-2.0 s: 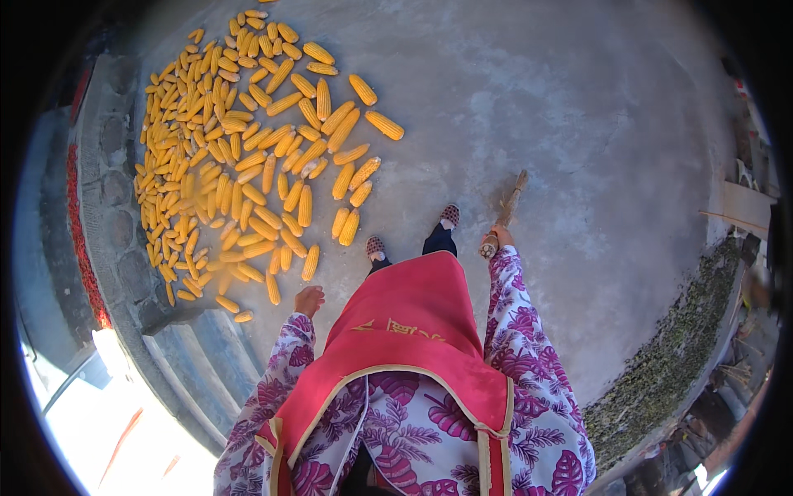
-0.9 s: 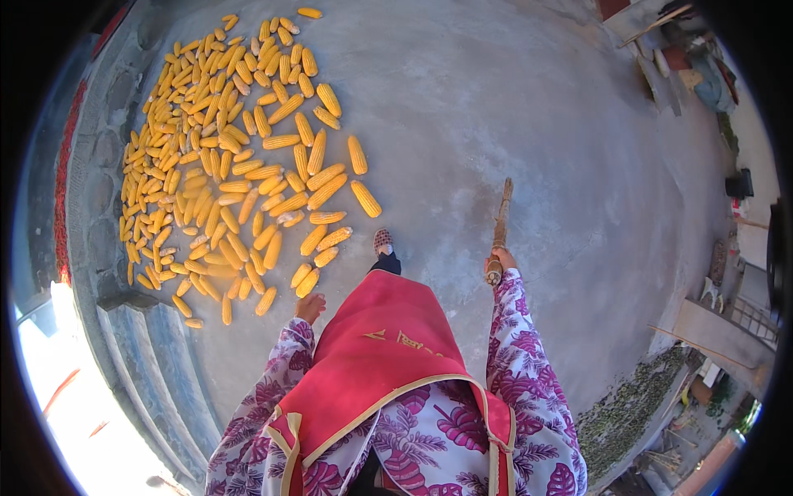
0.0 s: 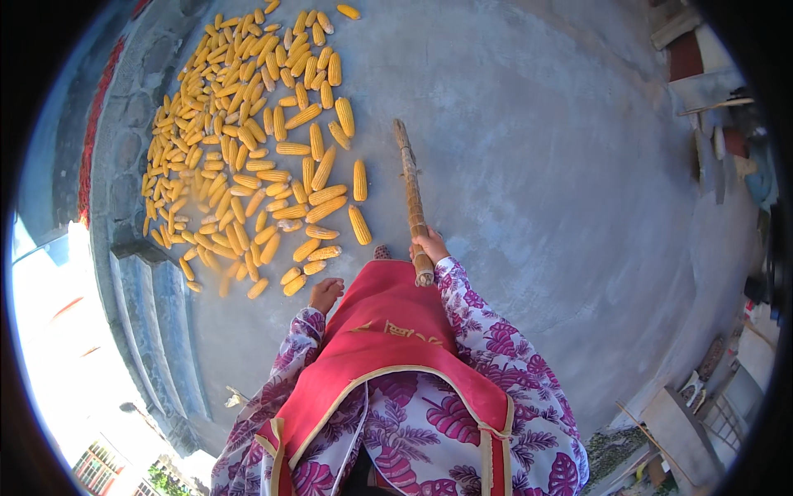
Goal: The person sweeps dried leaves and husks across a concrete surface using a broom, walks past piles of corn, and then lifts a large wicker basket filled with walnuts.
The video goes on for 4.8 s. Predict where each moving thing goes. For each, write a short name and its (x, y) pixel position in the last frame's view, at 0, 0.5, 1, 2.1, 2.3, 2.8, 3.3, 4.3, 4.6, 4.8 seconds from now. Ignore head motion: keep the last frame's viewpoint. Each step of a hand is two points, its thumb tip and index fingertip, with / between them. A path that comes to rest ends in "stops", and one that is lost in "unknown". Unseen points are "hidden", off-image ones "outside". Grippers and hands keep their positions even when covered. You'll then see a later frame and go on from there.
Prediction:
short straw broom: (413, 198) (382, 149) (494, 84) (481, 11) (455, 27) (401, 49) (371, 79) (413, 8) outside outside
left hand: (338, 284)/(341, 283) (326, 265)/(330, 267) (328, 198)/(332, 201) (371, 121)/(375, 128) (378, 134)/(382, 141) (381, 146)/(387, 151) (363, 179)/(369, 183) (361, 68)/(366, 75) (362, 36)/(366, 43) (354, 46)/(357, 54)
right hand: (413, 238)/(415, 229) (407, 180)/(402, 173) (494, 100)/(496, 106) (482, 25)/(483, 28) (457, 43)/(459, 45) (439, 52)/(434, 58) (393, 79)/(395, 89) (424, 8)/(428, 17) outside outside

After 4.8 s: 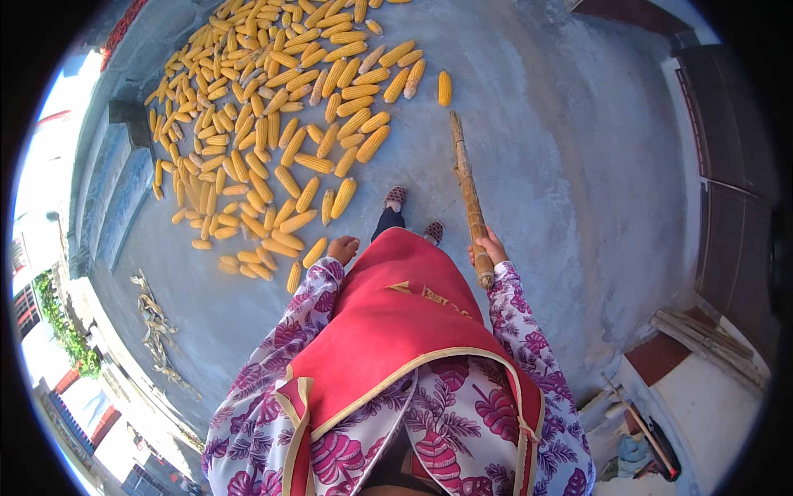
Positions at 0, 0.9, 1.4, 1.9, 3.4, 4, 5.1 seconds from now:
short straw broom: (471, 201) (479, 234) (488, 249) (495, 270) (431, 202) (513, 170) (540, 20)
left hand: (357, 242)/(357, 242) (351, 225)/(352, 227) (377, 247)/(377, 246) (387, 265)/(385, 264) (325, 214)/(326, 216) (411, 172)/(409, 173) (401, 69)/(401, 76)
right hand: (478, 240)/(481, 225) (471, 257)/(472, 254) (482, 276)/(482, 272) (480, 296)/(482, 289) (427, 251)/(433, 236) (520, 208)/(520, 199) (544, 33)/(545, 36)

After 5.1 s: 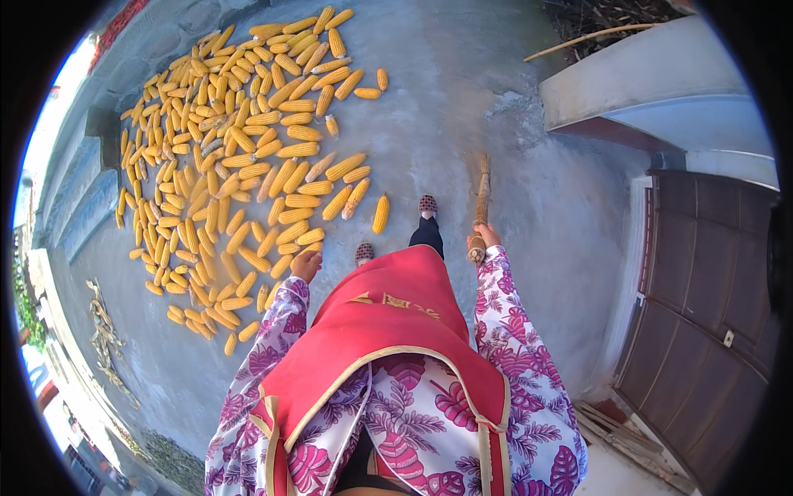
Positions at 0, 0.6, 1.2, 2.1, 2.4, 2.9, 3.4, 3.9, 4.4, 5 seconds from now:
short straw broom: (481, 206) (470, 156) (488, 120) (452, 115) (445, 147) (469, 160) (416, 172) (412, 151) (410, 142) (403, 137)
yellow corn cob: (380, 215) (380, 215) (380, 215) (380, 215) (380, 215) (380, 215) (380, 215) (380, 215) (418, 125) (392, 84)
left hand: (318, 255)/(320, 256) (378, 225)/(379, 225) (372, 253)/(373, 256) (386, 247)/(386, 250) (387, 240)/(386, 242) (372, 251)/(375, 252) (341, 287)/(345, 288) (320, 284)/(325, 284) (333, 295)/(337, 296) (348, 233)/(353, 233)
right hand: (476, 228)/(478, 226) (489, 190)/(491, 176) (474, 141)/(483, 136) (463, 141)/(463, 130) (479, 166)/(473, 154) (492, 178)/(492, 168) (425, 176)/(425, 178) (436, 171)/(437, 170) (414, 149)/(413, 153) (444, 163)/(441, 149)

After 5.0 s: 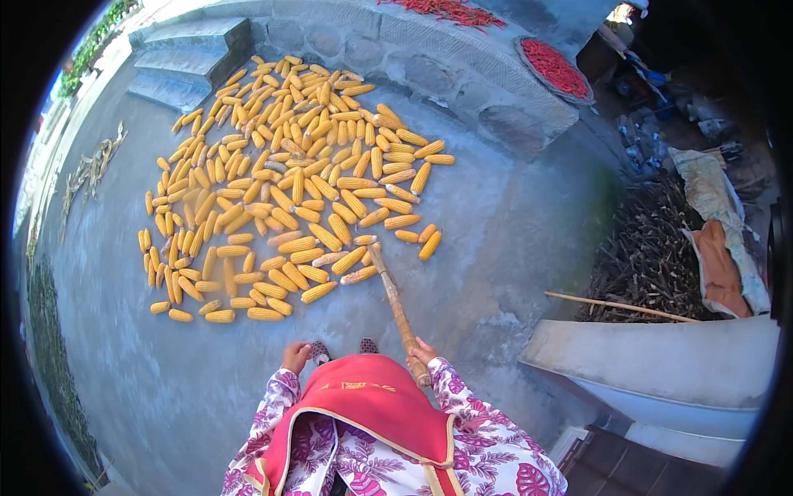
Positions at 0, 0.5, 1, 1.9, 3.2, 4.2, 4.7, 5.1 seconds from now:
short straw broom: (398, 310) (383, 335) (325, 333) (171, 380) (92, 370) (92, 393) (65, 335) (74, 381)
left hand: (307, 346)/(310, 347) (288, 388)/(291, 387) (274, 449)/(279, 448) (191, 438)/(196, 437) (127, 424)/(131, 423) (110, 428)/(113, 428) (89, 409)/(92, 408) (92, 419)/(95, 419)
right hand: (409, 352)/(417, 337) (400, 358)/(400, 350) (342, 340)/(347, 345) (180, 368)/(183, 361) (92, 363)/(94, 362) (92, 392)/(95, 392) (69, 344)/(70, 340) (71, 376)/(75, 374)

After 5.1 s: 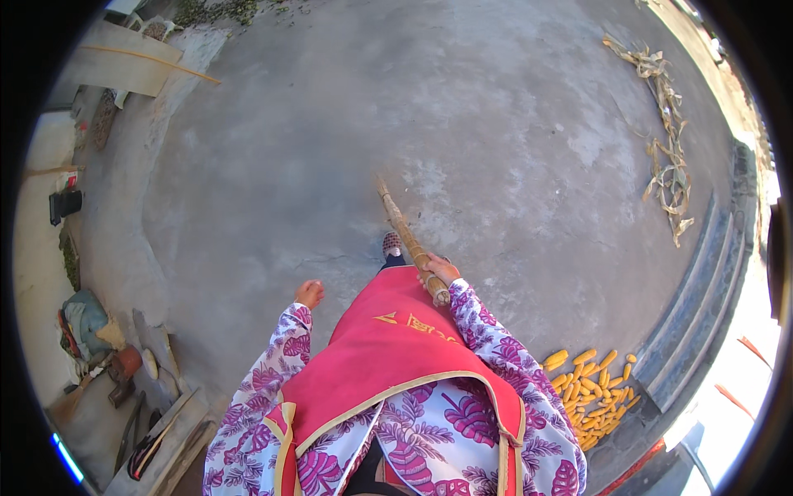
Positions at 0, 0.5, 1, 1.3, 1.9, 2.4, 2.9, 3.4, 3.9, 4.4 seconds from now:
short straw broom: (408, 238) (485, 183) (528, 179) (555, 169) (588, 165) (607, 139) (642, 111) (632, 132) (657, 94) (658, 74)
left hand: (317, 282)/(319, 282) (341, 249)/(340, 251) (425, 177)/(423, 182) (424, 144)/(420, 150) (475, 50)/(471, 55) (544, 45)/(539, 49) (555, 43)/(550, 46) (569, 19)/(564, 21) (599, 32)/(594, 34) (614, 41)/(610, 44)
right hand: (425, 264)/(427, 250) (502, 205)/(501, 200) (541, 211)/(540, 205) (569, 194)/(569, 195) (580, 177)/(573, 180) (610, 139)/(603, 138) (641, 122)/(635, 123) (641, 139)/(636, 137) (659, 94)/(654, 93) (661, 83)/(658, 85)

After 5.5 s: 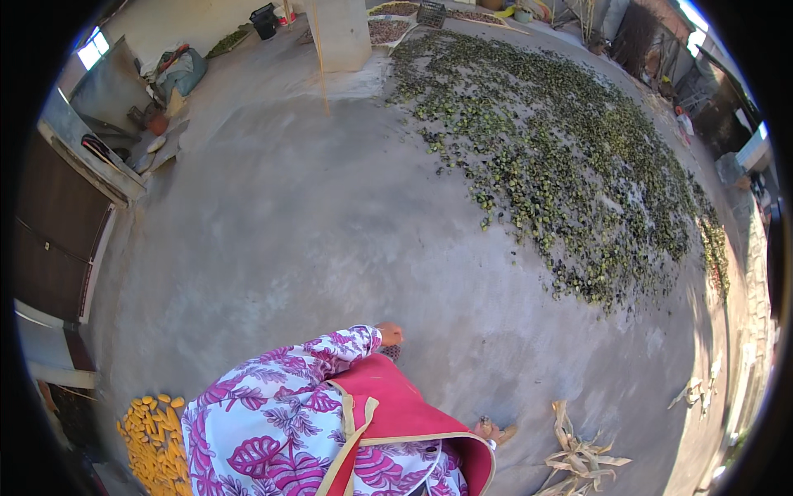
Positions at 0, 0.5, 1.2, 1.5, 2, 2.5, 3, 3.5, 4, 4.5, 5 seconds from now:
short straw broom: (498, 435) (438, 352) hidden hidden hidden hidden hidden hidden hidden hidden hidden
left hand: (401, 339)/(398, 339) (364, 313)/(361, 315) (321, 292)/(323, 297) (281, 249)/(285, 254) (282, 165)/(286, 170) (261, 119)/(266, 121) (264, 50)/(267, 51) (262, 39)/(260, 38) (254, 26)/(258, 28) (259, 16)/(263, 19) (252, 15)/(256, 16)
right hand: (493, 422)/(486, 422) (482, 384)/(476, 386) (430, 270)/(435, 269) (385, 234)/(390, 231) (387, 178)/(391, 182) (304, 115)/(309, 117) (269, 50)/(267, 57) (263, 39)/(258, 45) (253, 28)/(256, 28) (260, 17)/(261, 18) (252, 14)/(253, 16)

